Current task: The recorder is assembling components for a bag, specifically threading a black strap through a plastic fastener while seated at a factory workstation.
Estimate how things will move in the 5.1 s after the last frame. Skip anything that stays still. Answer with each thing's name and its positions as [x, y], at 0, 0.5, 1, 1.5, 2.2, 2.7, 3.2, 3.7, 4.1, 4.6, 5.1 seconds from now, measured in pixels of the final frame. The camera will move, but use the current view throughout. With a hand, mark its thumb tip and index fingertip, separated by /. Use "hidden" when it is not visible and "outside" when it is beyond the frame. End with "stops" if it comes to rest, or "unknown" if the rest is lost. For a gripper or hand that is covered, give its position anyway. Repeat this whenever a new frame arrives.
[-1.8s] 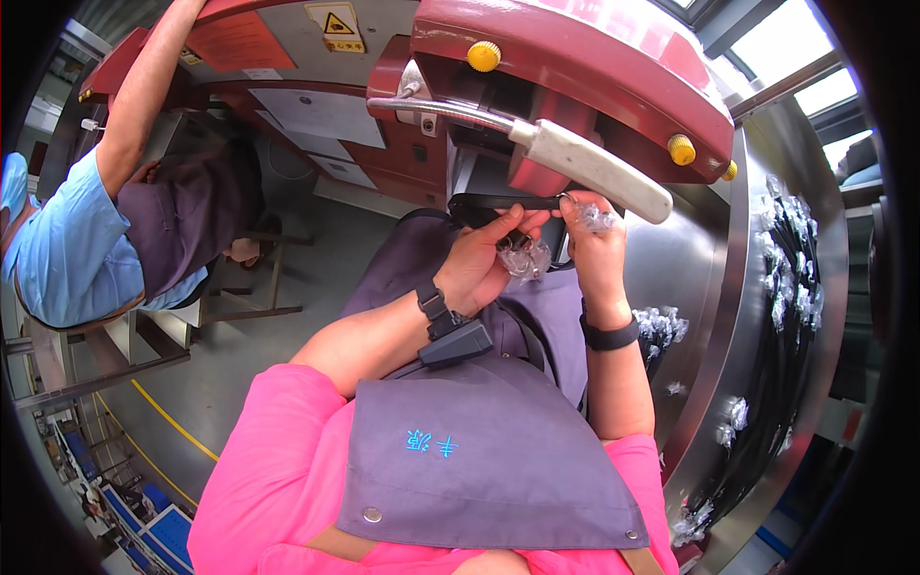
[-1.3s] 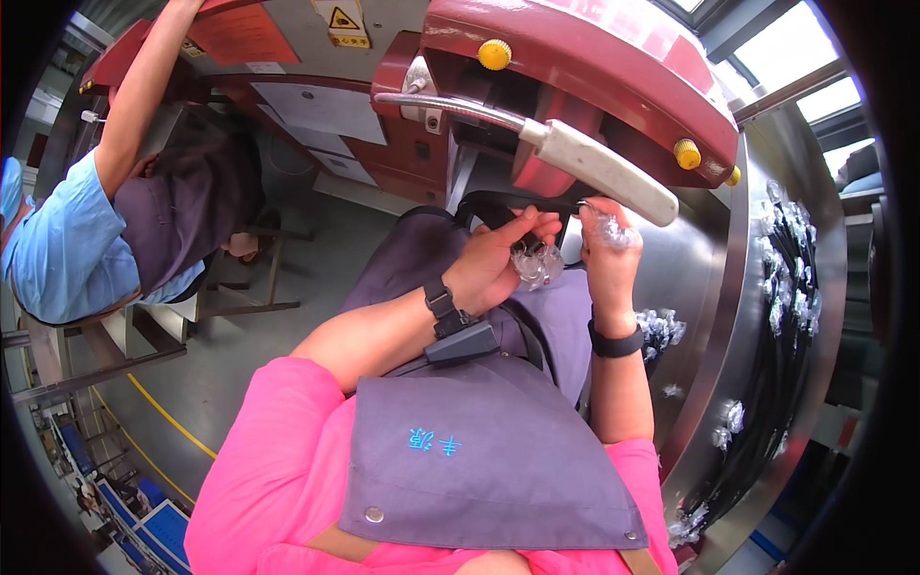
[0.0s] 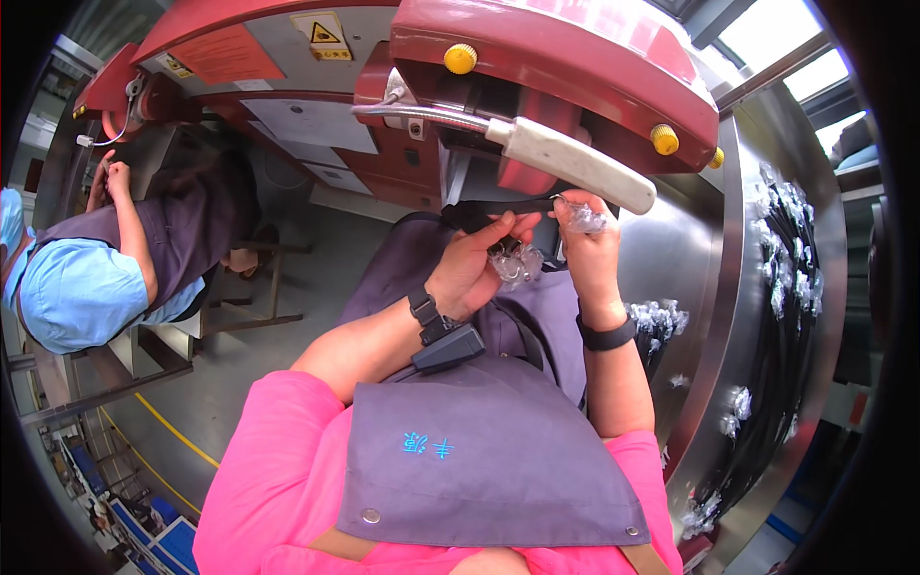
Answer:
bundle of black straps with plastic-wrapped clasps: [517, 207] [514, 205] [520, 203] [527, 225] [518, 205] [516, 203] [527, 223] [525, 271] [517, 251] [515, 223] [516, 204]
left hand: [507, 213]/[515, 213] [505, 211]/[514, 209] [516, 206]/[528, 206] [514, 225]/[526, 220] [503, 206]/[512, 211] [501, 203]/[515, 208] [531, 226]/[548, 231] [513, 229]/[531, 226] [511, 234]/[524, 231] [506, 226]/[514, 227] [513, 209]/[518, 211]
right hand: [559, 204]/[560, 189] [553, 195]/[555, 192] [568, 197]/[569, 190] [569, 237]/[577, 229] [560, 206]/[562, 199] [556, 201]/[560, 194] [573, 219]/[596, 225] [582, 230]/[583, 218] [531, 263]/[541, 257] [551, 231]/[555, 223] [559, 197]/[558, 196]

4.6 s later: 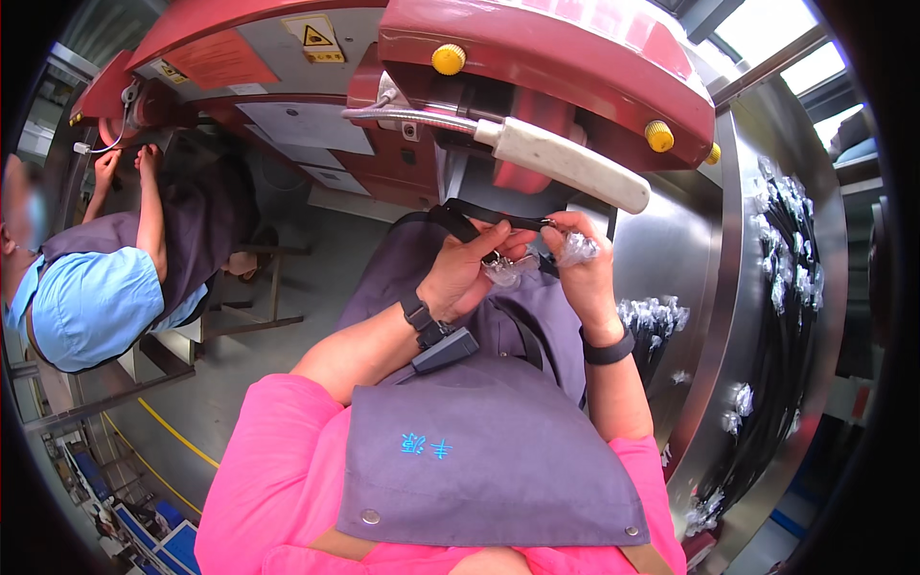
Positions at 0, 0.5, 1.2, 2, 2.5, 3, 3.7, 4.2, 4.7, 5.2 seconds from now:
bundle of black straps with plastic-wrapped clasps: [512, 223] [512, 203] [511, 203] [527, 212] [520, 237] [514, 214] [511, 202] [513, 202] [523, 211] [521, 224]
left hand: [503, 225]/[510, 226] [509, 209]/[515, 210] [504, 207]/[517, 208] [520, 215]/[532, 217] [511, 232]/[520, 224] [509, 222]/[516, 217] [505, 208]/[515, 207] [507, 208]/[518, 205] [523, 220]/[534, 216] [515, 227]/[525, 220]
right hand: [548, 230]/[552, 222] [556, 196]/[555, 194] [550, 193]/[551, 193] [569, 218]/[571, 208] [549, 261]/[554, 242] [554, 218]/[558, 213] [549, 196]/[551, 192] [551, 195]/[554, 192] [571, 214]/[572, 205] [562, 232]/[567, 224]

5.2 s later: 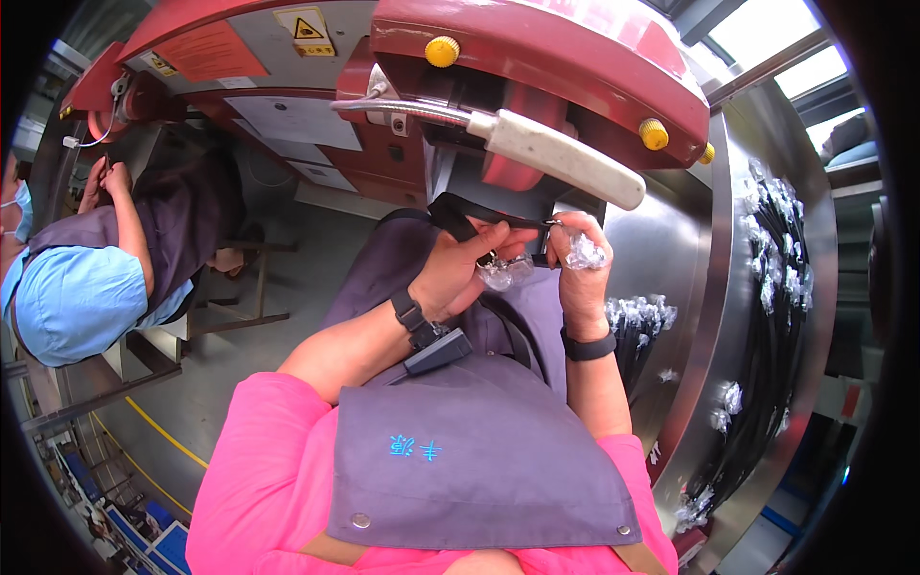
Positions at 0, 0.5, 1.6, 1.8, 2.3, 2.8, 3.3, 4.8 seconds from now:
bundle of black straps with plastic-wrapped clasps: [510, 221] [504, 202] [500, 198] [502, 198] [509, 216] [533, 254] [545, 262] [495, 248]
left hand: [504, 224]/[514, 217] [493, 208]/[503, 206] [489, 203]/[501, 202] [493, 202]/[507, 203] [508, 219]/[520, 221] [523, 244]/[526, 258] [497, 235]/[507, 251] [495, 249]/[503, 226]
right hand: [552, 230]/[557, 222] [544, 201]/[547, 195] [538, 194]/[541, 190] [543, 194]/[546, 188] [543, 238]/[559, 216] [590, 227]/[586, 227] [622, 229]/[616, 237] [513, 257]/[514, 244]

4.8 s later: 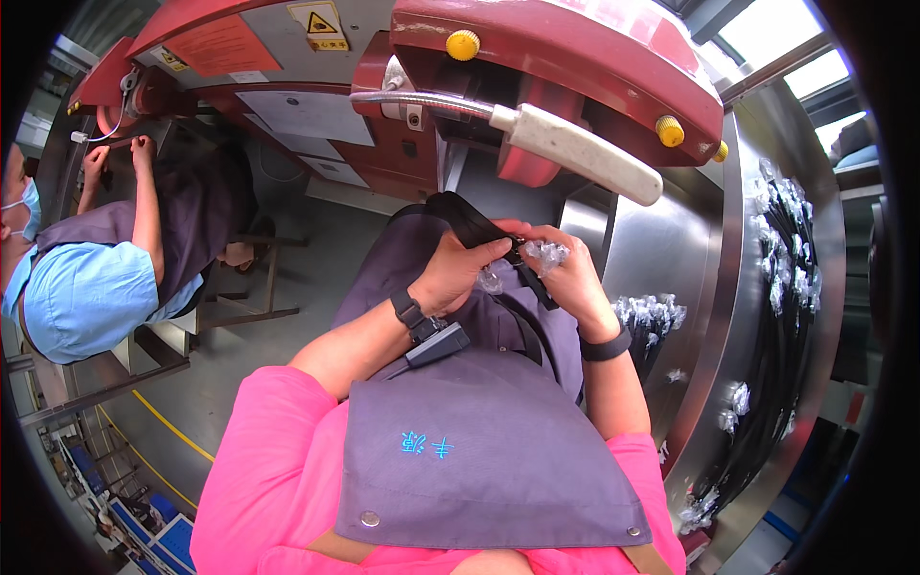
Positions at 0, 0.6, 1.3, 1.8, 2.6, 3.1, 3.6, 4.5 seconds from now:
bundle of black straps with plastic-wrapped clasps: [509, 244] [514, 237] [518, 206] [515, 198] [518, 196] [530, 225] [518, 203] [519, 196]
left hand: [508, 245]/[516, 222] [495, 236]/[511, 221] [513, 208]/[526, 211] [511, 201]/[525, 202] [519, 199]/[532, 198] [530, 233]/[542, 222] [513, 208]/[524, 207] [519, 200]/[532, 203]
right hand: [526, 253]/[527, 241] [542, 252]/[541, 237] [556, 209]/[558, 204] [555, 195]/[554, 194] [562, 188]/[563, 189] [572, 234]/[571, 224] [556, 206]/[558, 191] [563, 195]/[563, 187]

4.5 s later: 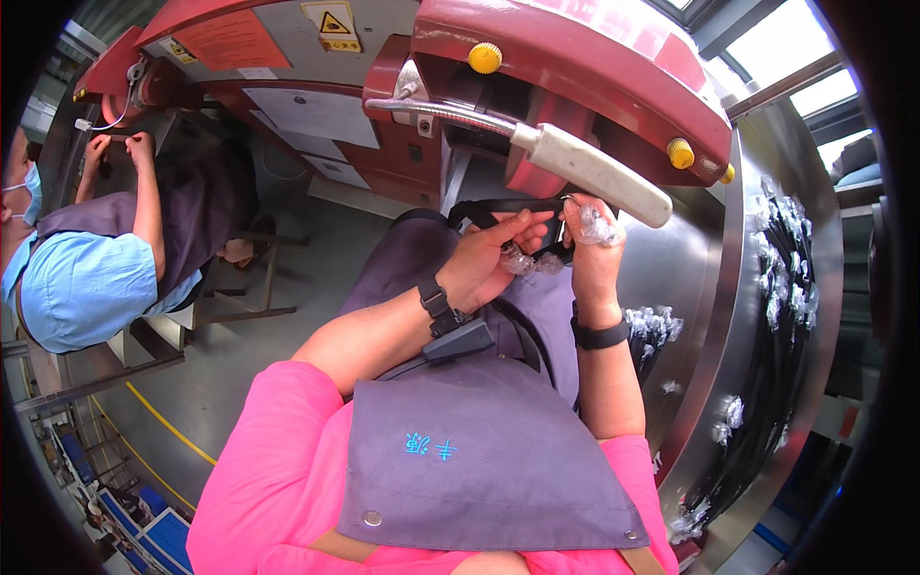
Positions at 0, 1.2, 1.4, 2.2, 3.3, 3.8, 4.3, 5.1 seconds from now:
bundle of black straps with plastic-wrapped clasps: [525, 206] [536, 226] [537, 238] [522, 220] [524, 204] [520, 206] [524, 204] [529, 238]
left hand: [524, 210]/[537, 213] [527, 221]/[547, 228] [523, 226]/[545, 242] [518, 223]/[526, 219] [522, 210]/[535, 212] [515, 210]/[528, 212] [517, 207]/[532, 210] [523, 241]/[538, 229]
right hand: [568, 206]/[568, 198] [580, 231]/[579, 223] [567, 246]/[570, 237] [562, 234]/[571, 223] [566, 202]/[571, 196] [558, 201]/[562, 197] [563, 199]/[566, 195] [563, 254]/[576, 240]

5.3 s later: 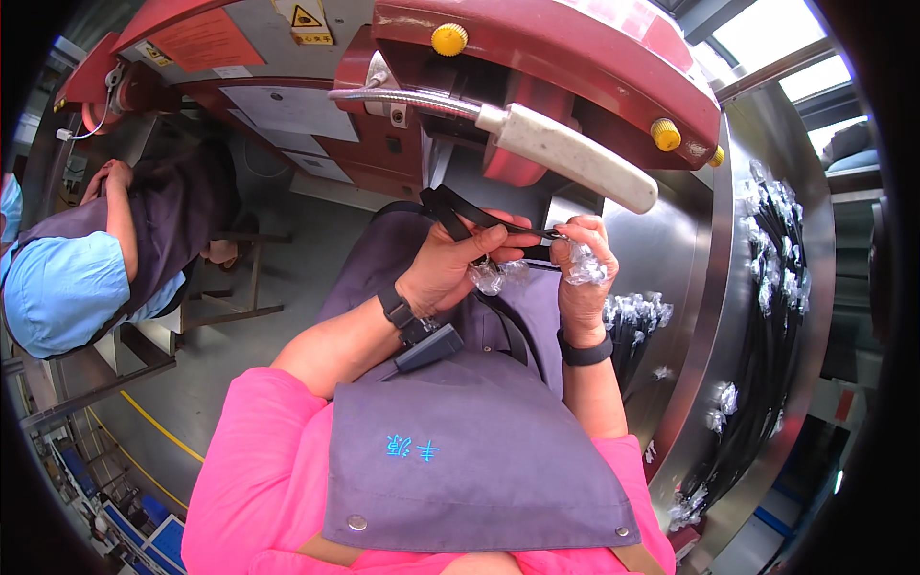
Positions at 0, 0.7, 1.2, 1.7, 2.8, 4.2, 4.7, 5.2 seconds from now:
bundle of black straps with plastic-wrapped clasps: [507, 227] [515, 249] [527, 268] [505, 243] [500, 197] stops
left hand: [501, 228]/[516, 216] [508, 243]/[517, 248] [515, 248]/[518, 264] [489, 222]/[501, 218] [499, 202]/[516, 206] [499, 199]/[518, 202] [500, 196]/[514, 201] [496, 197]/[509, 201]
right hand: [545, 243]/[556, 229] [538, 227]/[556, 227] [579, 216]/[573, 229] [527, 243]/[526, 230] [537, 194]/[541, 191] [537, 197]/[541, 188] [540, 194]/[544, 190] [535, 188]/[541, 184]

